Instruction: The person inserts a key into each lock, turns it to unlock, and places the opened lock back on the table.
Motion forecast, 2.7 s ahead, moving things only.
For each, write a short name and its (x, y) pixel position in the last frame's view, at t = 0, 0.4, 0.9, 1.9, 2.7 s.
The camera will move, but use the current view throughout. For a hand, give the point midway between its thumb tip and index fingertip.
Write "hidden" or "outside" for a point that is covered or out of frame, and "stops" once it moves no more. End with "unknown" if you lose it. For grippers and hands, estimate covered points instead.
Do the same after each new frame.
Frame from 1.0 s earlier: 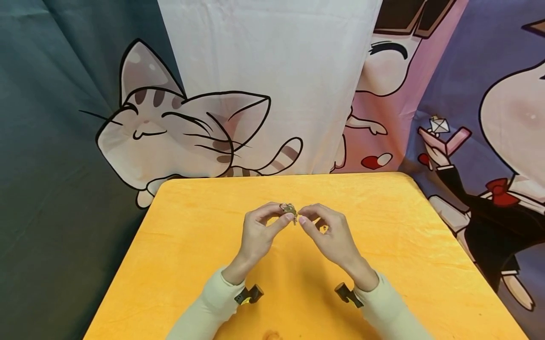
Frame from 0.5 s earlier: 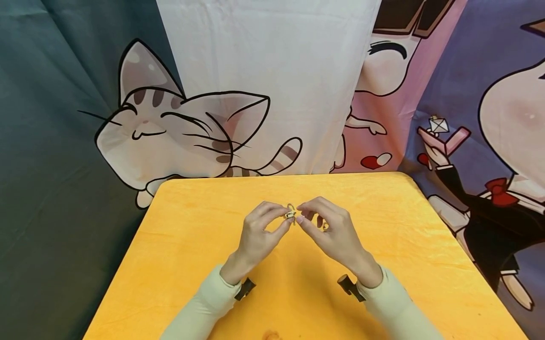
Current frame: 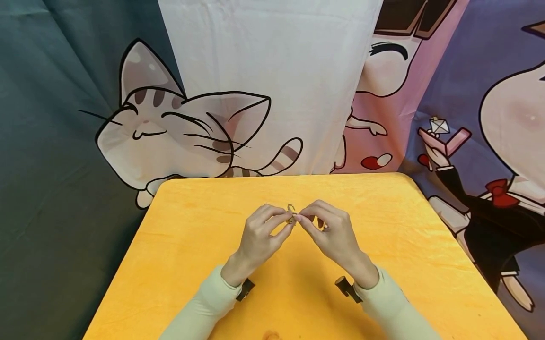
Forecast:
small brass padlock: (290, 218) (291, 219) (289, 220) (286, 240) (281, 241)
small metal key: (296, 215) (300, 213) (305, 213) (316, 208) (314, 211)
left hand: (293, 220) (291, 219) (291, 224) (287, 241) (280, 244)
right hand: (297, 219) (300, 221) (304, 218) (317, 213) (314, 217)

